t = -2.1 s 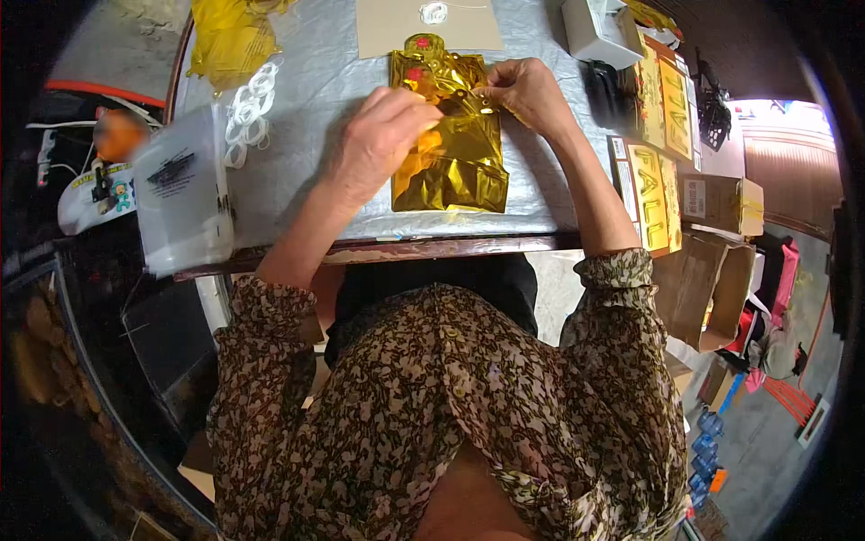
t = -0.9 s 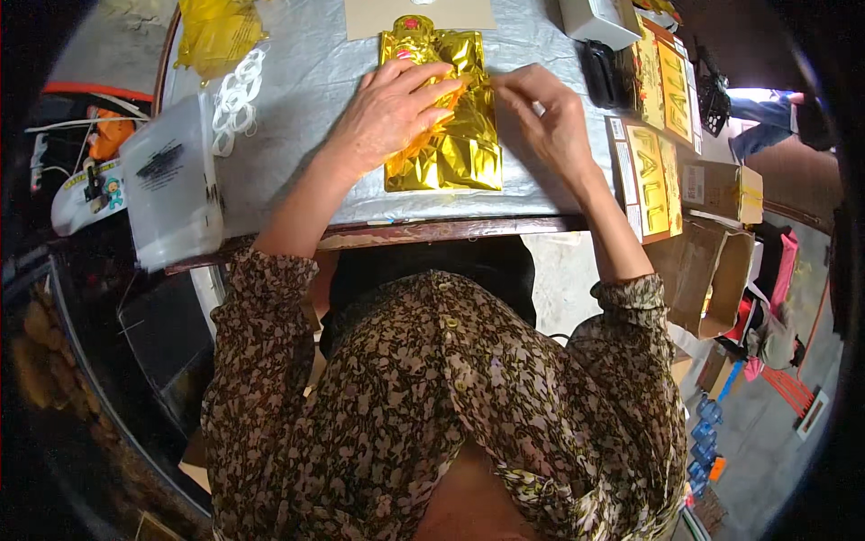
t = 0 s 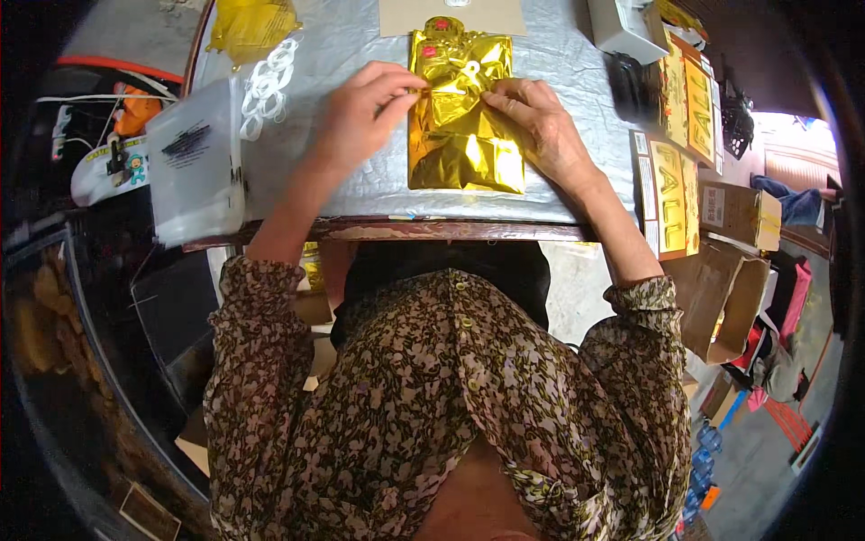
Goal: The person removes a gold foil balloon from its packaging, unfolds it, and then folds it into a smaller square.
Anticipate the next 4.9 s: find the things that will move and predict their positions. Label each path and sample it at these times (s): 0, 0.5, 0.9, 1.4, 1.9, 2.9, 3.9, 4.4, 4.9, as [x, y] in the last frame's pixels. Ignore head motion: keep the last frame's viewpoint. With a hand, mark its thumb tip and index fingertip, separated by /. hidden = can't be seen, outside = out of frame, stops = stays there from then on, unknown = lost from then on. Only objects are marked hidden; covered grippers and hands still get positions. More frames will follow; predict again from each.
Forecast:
gold foil balloon: [464, 111] [462, 110] [462, 109] [461, 109] [465, 107] [494, 57] [486, 124] [471, 107] [469, 110]
left hand: [410, 97]/[419, 85] [401, 105]/[423, 86] [393, 111]/[419, 92] [399, 117]/[415, 98] [432, 179]/[406, 124] [450, 118]/[447, 94] [413, 121]/[435, 103] [454, 73]/[457, 32] [455, 75]/[455, 35]
right hand: [499, 121]/[486, 96] [500, 120]/[480, 95] [501, 121]/[484, 94] [500, 120]/[482, 94] [505, 164]/[522, 124] [528, 99]/[529, 73] [563, 129]/[550, 85] [505, 89]/[501, 48] [485, 70]/[496, 31]

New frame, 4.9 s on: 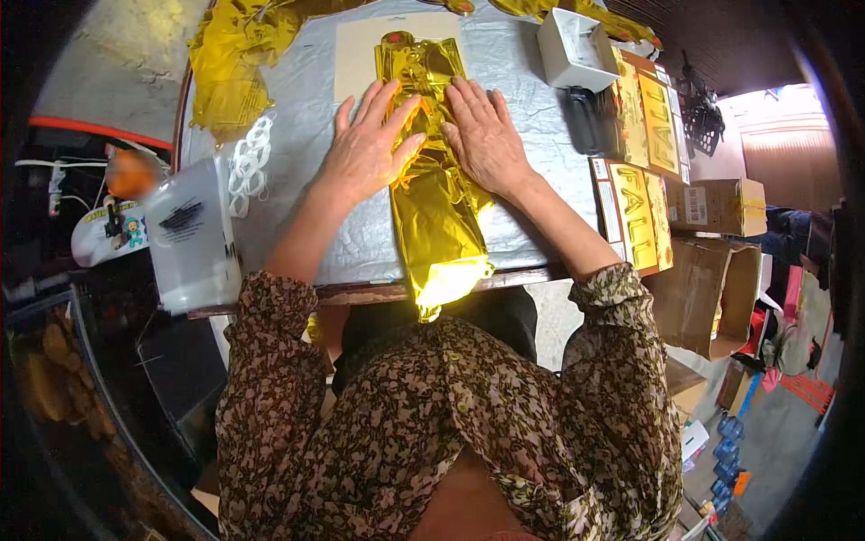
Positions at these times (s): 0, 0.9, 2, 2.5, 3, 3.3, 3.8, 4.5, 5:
gold foil balloon: [435, 169] [437, 173] [437, 175] [428, 114] [433, 157] [437, 172] [430, 135] [435, 125] [434, 124]
left hand: [418, 137]/[414, 98] [430, 131]/[442, 91] [397, 204]/[423, 193] [394, 153]/[394, 141] [402, 209]/[409, 189] [396, 207]/[405, 196] [400, 211]/[409, 185] [412, 185]/[398, 178] [412, 182]/[391, 157]
right hand: [446, 127]/[453, 86] [457, 122]/[452, 83] [491, 181]/[456, 168] [474, 173]/[470, 155] [485, 191]/[480, 176] [488, 192]/[484, 179] [484, 186]/[489, 180] stops

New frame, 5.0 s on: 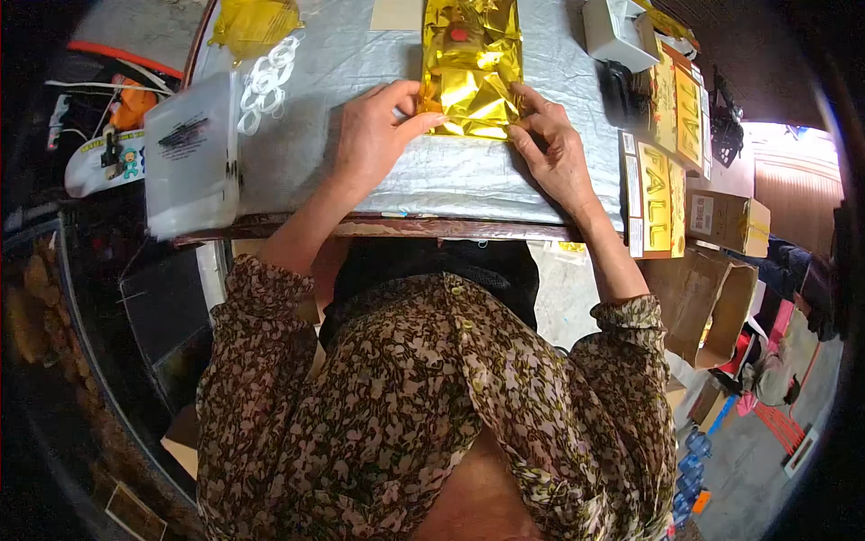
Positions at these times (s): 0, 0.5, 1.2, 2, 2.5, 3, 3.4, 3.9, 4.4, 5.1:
left hand: [441, 120]/[422, 93] [436, 119]/[421, 77] [440, 118]/[430, 74] [442, 111]/[448, 67] [444, 82]/[452, 64] [448, 77]/[447, 56] [443, 79]/[443, 64] [405, 90]/[432, 82] [408, 90]/[438, 81] [414, 87]/[424, 76]
right hand: [513, 133]/[516, 130] [517, 128]/[523, 128] [471, 160]/[475, 104] [458, 188]/[461, 123] [472, 167]/[469, 130] [493, 115]/[491, 102] [476, 119]/[464, 91] [479, 112]/[462, 90] [480, 109]/[461, 87] [478, 110]/[456, 80]

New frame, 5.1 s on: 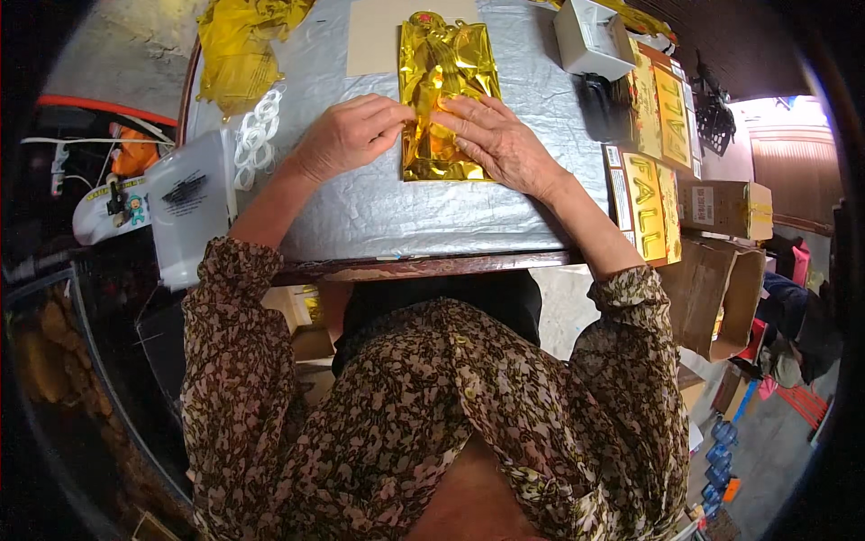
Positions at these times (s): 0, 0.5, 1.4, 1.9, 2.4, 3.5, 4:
gold foil balloon: [449, 97] [451, 96] [454, 92] [452, 131] [450, 157] [435, 131] [435, 126]
left hand: [394, 127]/[402, 116] [395, 128]/[414, 117] [402, 123]/[417, 116] [393, 167]/[407, 157] [395, 189]/[416, 170] [393, 177]/[390, 168] [393, 161]/[372, 171]
right hand: [459, 143]/[433, 116] [458, 145]/[432, 122] [462, 142]/[439, 121] [517, 163]/[502, 144] [510, 178]/[494, 162] [487, 160]/[493, 157] [483, 164]/[488, 154]

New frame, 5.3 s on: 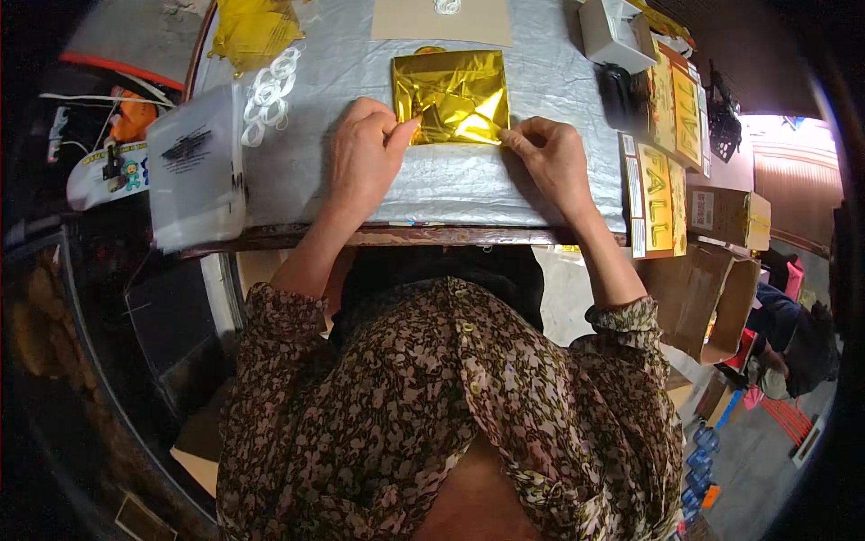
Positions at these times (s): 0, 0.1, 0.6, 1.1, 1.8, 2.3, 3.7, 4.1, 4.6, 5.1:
gold foil balloon: [451, 97] [449, 97] [451, 100] [449, 100] [459, 104] [453, 103] [458, 117] [511, 132] [455, 110] [443, 118]
right hand: [505, 135]/[513, 138] [504, 135]/[514, 138] [468, 142]/[495, 84] [440, 161]/[458, 91] [509, 82]/[523, 61] [494, 72]/[513, 46] [506, 90]/[507, 90] [577, 171]/[572, 142] [517, 177]/[507, 156] [527, 121]/[509, 97]

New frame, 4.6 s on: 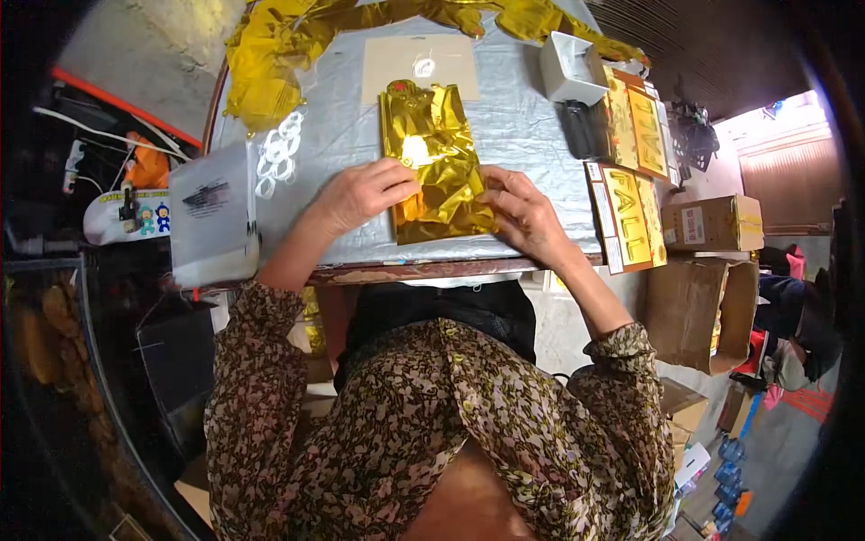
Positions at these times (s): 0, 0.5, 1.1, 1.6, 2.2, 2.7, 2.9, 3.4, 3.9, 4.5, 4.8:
gold foil balloon: [435, 162] [426, 171] [430, 169] [429, 172] [439, 212] [439, 218] [438, 215] [439, 213] [437, 154] stops
left hand: [396, 195]/[416, 185] [358, 176]/[376, 145] [411, 182]/[401, 149] [398, 244]/[405, 220] [391, 243]/[412, 216] [390, 223]/[405, 215] [392, 223]/[402, 210] [395, 225]/[407, 211] [402, 198]/[402, 177] [406, 188]/[390, 159] [411, 186]/[398, 139]
right hand: [494, 215]/[482, 198] [499, 165]/[481, 146] [491, 162]/[485, 144] [466, 276]/[459, 214] [474, 245]/[459, 226] [493, 243]/[473, 208] [497, 238]/[476, 207] [488, 228]/[476, 214] [477, 202]/[480, 199] [473, 195]/[484, 198] [474, 194]/[486, 197]

